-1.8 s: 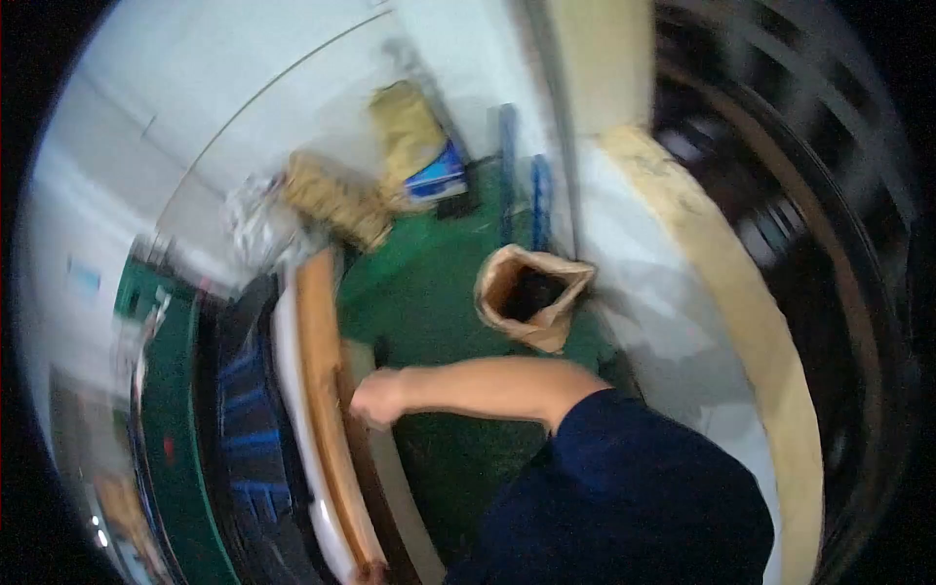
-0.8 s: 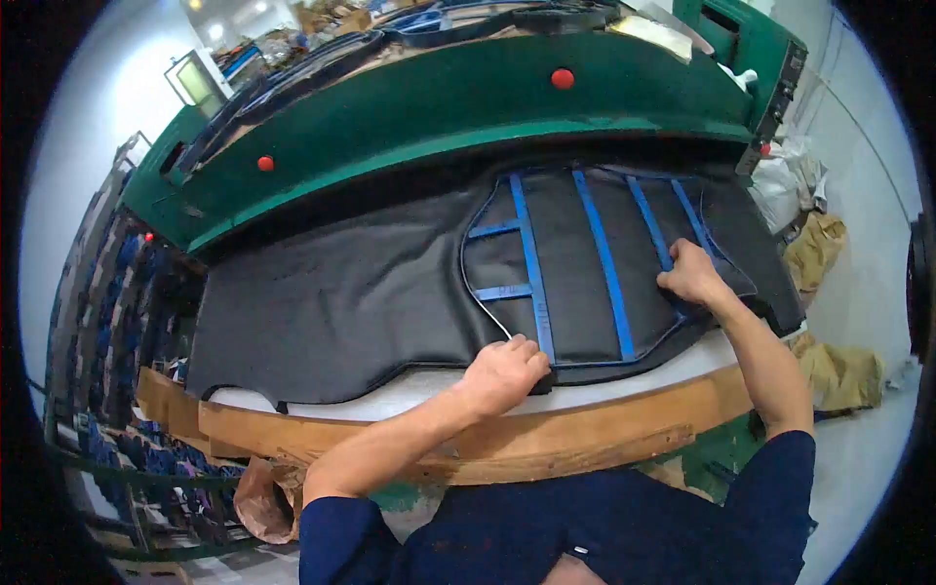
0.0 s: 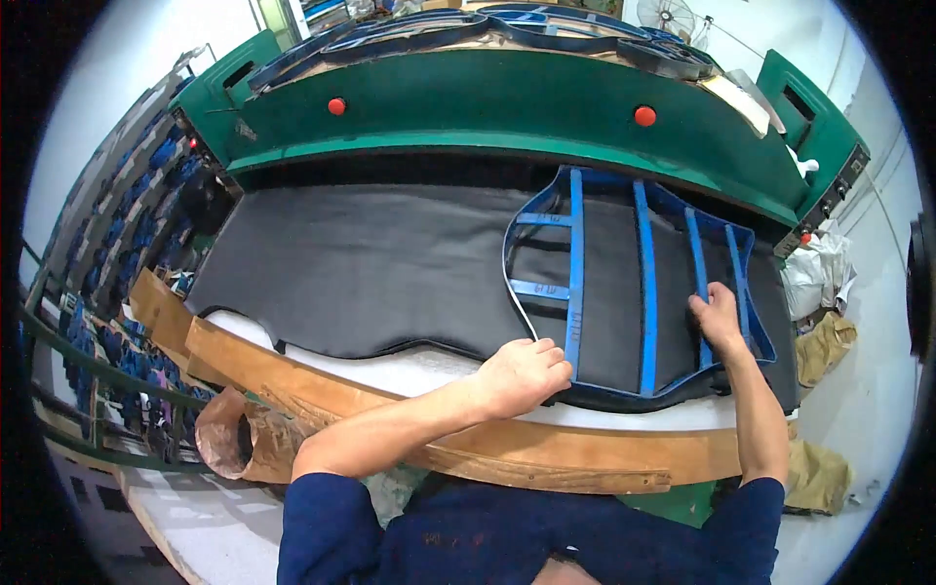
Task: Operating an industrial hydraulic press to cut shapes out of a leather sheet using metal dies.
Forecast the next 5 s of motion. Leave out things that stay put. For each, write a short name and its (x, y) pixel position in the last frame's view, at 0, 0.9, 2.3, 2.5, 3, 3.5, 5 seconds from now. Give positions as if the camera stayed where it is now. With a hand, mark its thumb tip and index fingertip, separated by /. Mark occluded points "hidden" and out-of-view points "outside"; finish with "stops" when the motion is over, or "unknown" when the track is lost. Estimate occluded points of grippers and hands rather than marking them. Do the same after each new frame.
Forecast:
large blue metal cutting die: (636, 282) (323, 250) (380, 254) (373, 257) (345, 264) (378, 258) (399, 263)
left hand: (563, 386)/(557, 376) (306, 338)/(295, 331) (276, 312)/(274, 297) (280, 273)/(275, 255) (278, 285)/(277, 270) (277, 277)/(270, 256) (262, 273)/(263, 255)
right hand: (693, 300)/(697, 301) (468, 262)/(486, 264) (418, 272)/(439, 274) (419, 270)/(444, 270) (426, 275)/(444, 278) (418, 276)/(442, 274) (409, 292)/(432, 271)

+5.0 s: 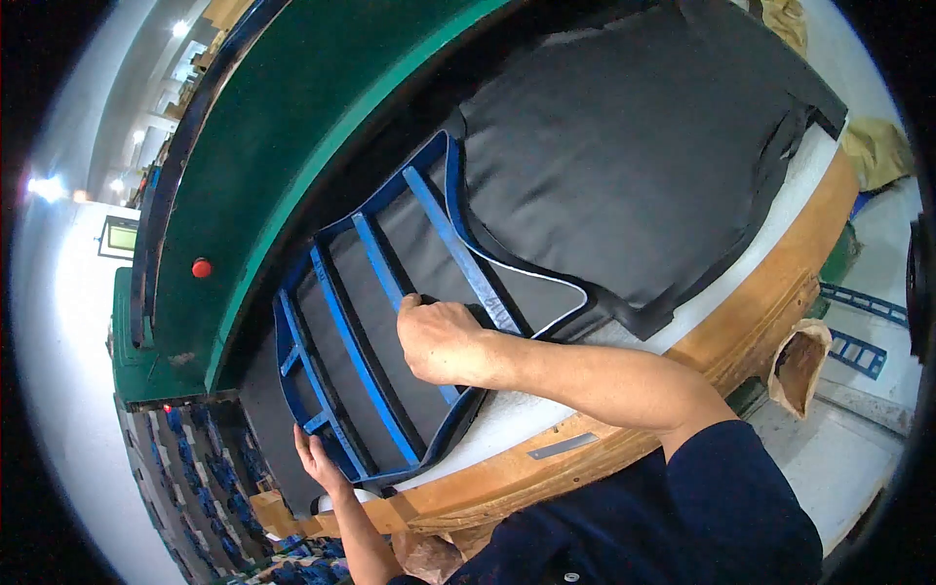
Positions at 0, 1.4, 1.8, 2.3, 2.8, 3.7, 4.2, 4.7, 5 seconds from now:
large blue metal cutting die: (388, 329) (386, 322) (388, 324) (391, 337) (386, 347) (376, 350) (378, 348) (380, 346) (385, 345)
left hand: (309, 439)/(295, 424) (303, 437)/(303, 419) (303, 436)/(302, 419) (312, 432)/(308, 417) (320, 424)/(314, 412) (319, 417)/(310, 401) stops
right hand: (423, 345)/(421, 301) (417, 339)/(425, 310) (415, 338)/(427, 311) (424, 329)/(435, 298) (432, 320)/(438, 288) (424, 329)/(426, 303) (432, 320)/(432, 296) (436, 317)/(439, 294) (439, 307)/(441, 286)

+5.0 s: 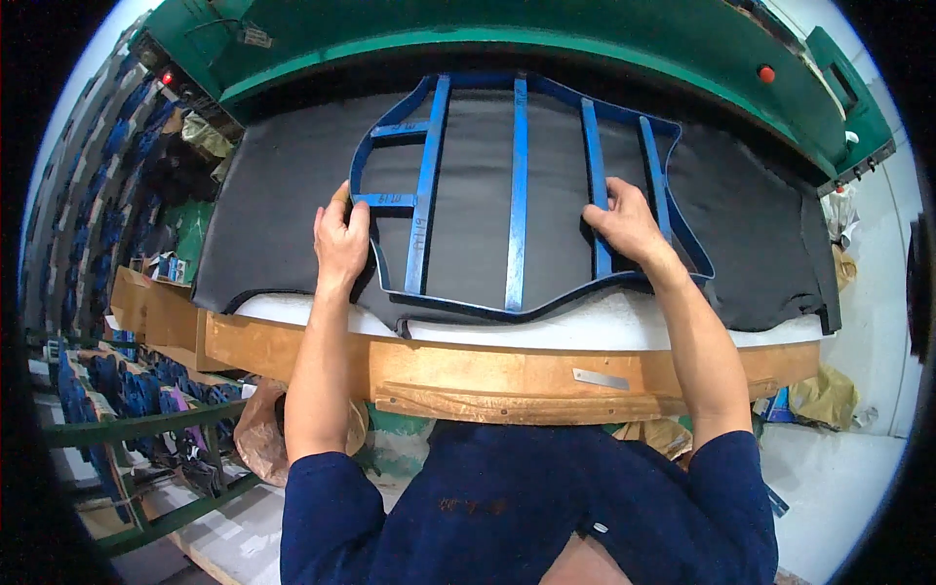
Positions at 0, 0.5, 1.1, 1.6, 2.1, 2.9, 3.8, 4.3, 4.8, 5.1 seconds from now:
large blue metal cutting die: (521, 195) (521, 190) (512, 193) (504, 190) (489, 177) (473, 177) (509, 95) stops
wooden sliding press table with white board: (512, 369) (512, 369) (512, 369) (512, 369) (512, 369) (512, 369) (530, 333) (519, 358) (528, 246) (537, 179)
black leather sheet: (494, 205) (494, 205) (494, 205) (494, 205) (494, 205) (494, 205) (525, 164) (485, 196) (486, 131) (509, 114)
left hand: (359, 200)/(351, 182) (356, 199)/(349, 179) (353, 196)/(344, 178) (344, 196)/(338, 179) (326, 201)/(324, 183) (317, 198)/(314, 183) (463, 377)/(452, 363) (470, 378)/(470, 378) (476, 248)/(473, 256) (483, 175)/(475, 189)
right hand: (590, 208)/(593, 197) (591, 208)/(594, 193) (584, 206)/(594, 191) (576, 202)/(591, 195) (560, 203)/(572, 197) (555, 208)/(568, 182) (692, 363)/(702, 346) (694, 363)/(696, 358) (694, 252)/(691, 258) (672, 197)/(673, 204)

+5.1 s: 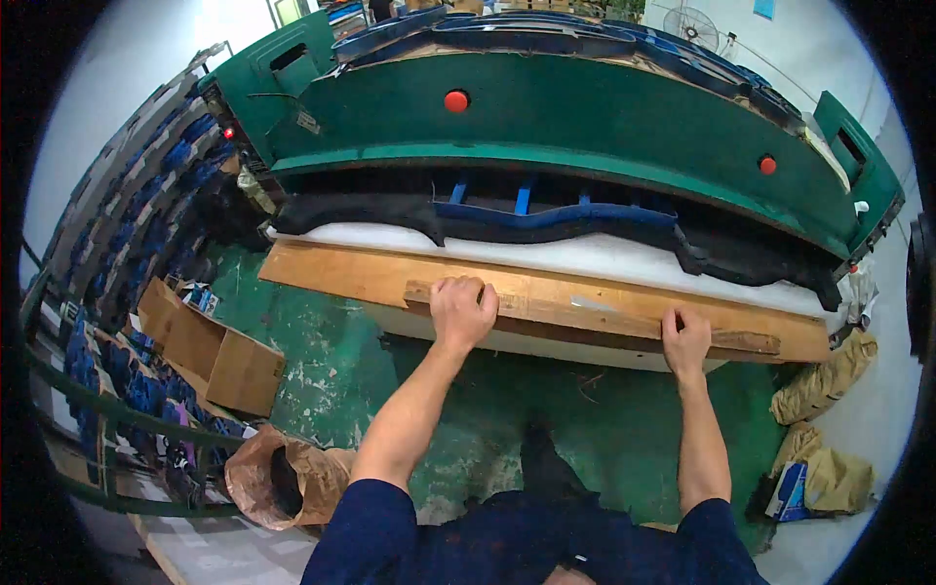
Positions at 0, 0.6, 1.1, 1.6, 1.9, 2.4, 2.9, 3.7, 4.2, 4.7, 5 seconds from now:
wooden sliding press table with white board: (541, 292) (555, 263) (540, 248) (540, 248) (540, 248) (540, 248) (540, 248) (531, 257) (544, 263) (558, 270) (550, 304)
black leather sheet: (526, 227) (542, 199) (522, 189) (522, 189) (522, 189) (522, 189) (522, 189) (519, 204) (537, 205) (556, 214) (553, 230)
left hand: (488, 285)/(480, 297) (494, 255)/(488, 264) (470, 111)/(463, 113) (472, 118)/(464, 122) (475, 123)/(469, 124) (475, 127)/(468, 127) (477, 126)/(470, 127) (510, 254)/(500, 255) (510, 259)/(499, 267) (507, 267)/(497, 272) (500, 309)/(491, 307)
right hand: (671, 309)/(673, 316) (670, 282)/(672, 287) (769, 168)/(767, 177) (768, 174)/(767, 185) (766, 177)/(766, 190) (764, 179)/(764, 191) (764, 179)/(764, 190) (676, 276)/(679, 283) (663, 280)/(667, 291) (661, 291)/(665, 300) (664, 328)/(667, 334)

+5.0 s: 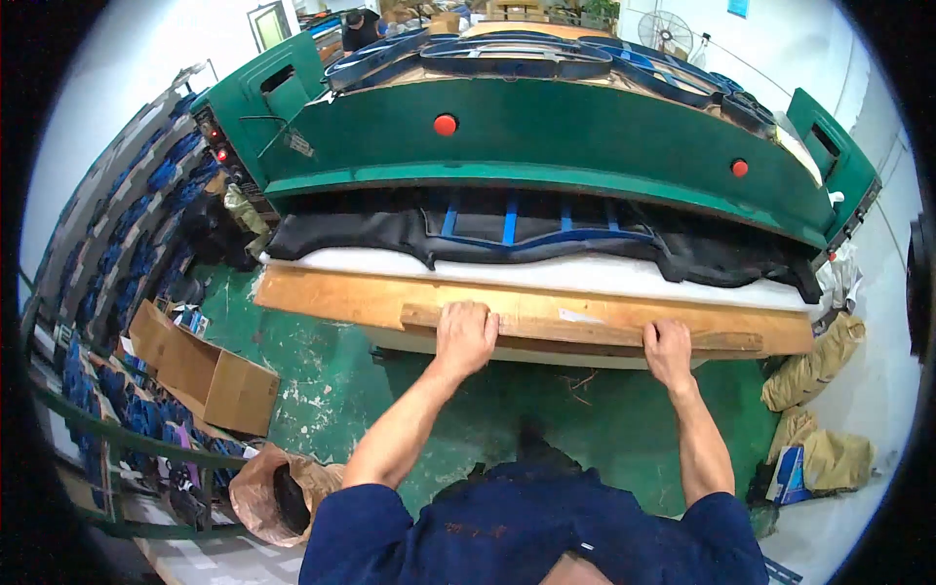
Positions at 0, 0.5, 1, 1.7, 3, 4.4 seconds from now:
large blue metal cutting die: (534, 222) (534, 222) (517, 308) (522, 304) (610, 68) (588, 51)
wooden sliding press table with white board: (541, 310) (502, 397) (410, 462) stops
black leather sheet: (541, 241) (505, 286) (504, 319) stops
left hand: (493, 318)/(485, 316) (494, 428)/(481, 417) (439, 395)/(436, 387) (439, 388)/(432, 376) (508, 149)/(501, 128) (368, 305)/(361, 280)
right hand: (649, 326)/(653, 331) (667, 404)/(669, 423) (579, 332)/(601, 323) (576, 325)/(590, 324) (678, 99)/(688, 107) (682, 181)/(692, 169)

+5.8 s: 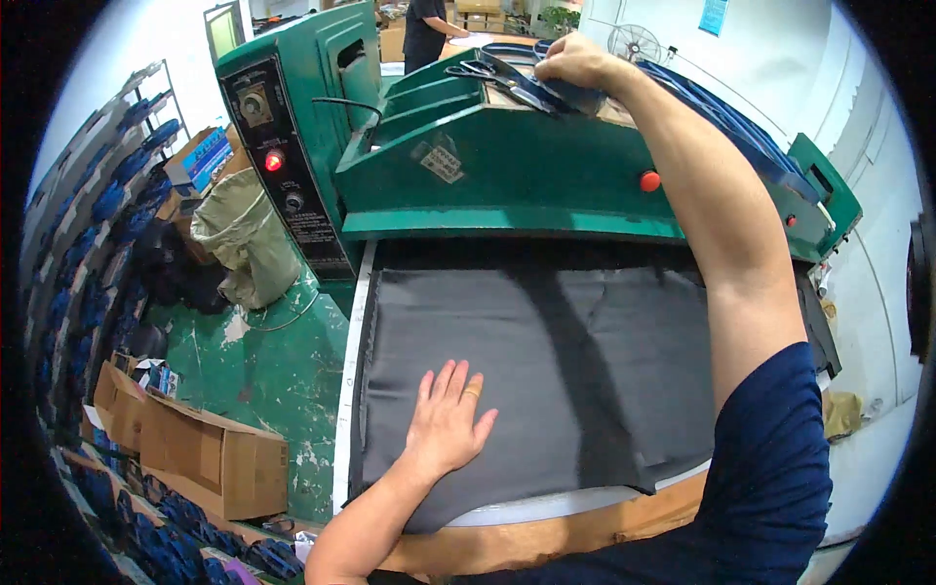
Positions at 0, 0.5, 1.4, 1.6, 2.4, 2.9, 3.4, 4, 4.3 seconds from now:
small leaf-shaped metal cutting die: (548, 76) (717, 219) (647, 380) (649, 383) (519, 445) (512, 441) stops
left hand: (490, 413)/(477, 377) (488, 409)/(473, 373) (460, 473)/(441, 435) (445, 505)/(418, 463) (444, 511)/(386, 456) (403, 483)/(377, 447) (384, 478)/(360, 443) (392, 477)/(367, 442) (393, 478)/(365, 440)
right hand: (539, 74)/(547, 70) (679, 354)/(696, 334) (647, 377)/(648, 362) (649, 373)/(657, 366) (514, 427)/(522, 436) (658, 409)/(653, 382) (629, 451)/(629, 432) (631, 446)/(630, 430) (634, 445)/(633, 429)

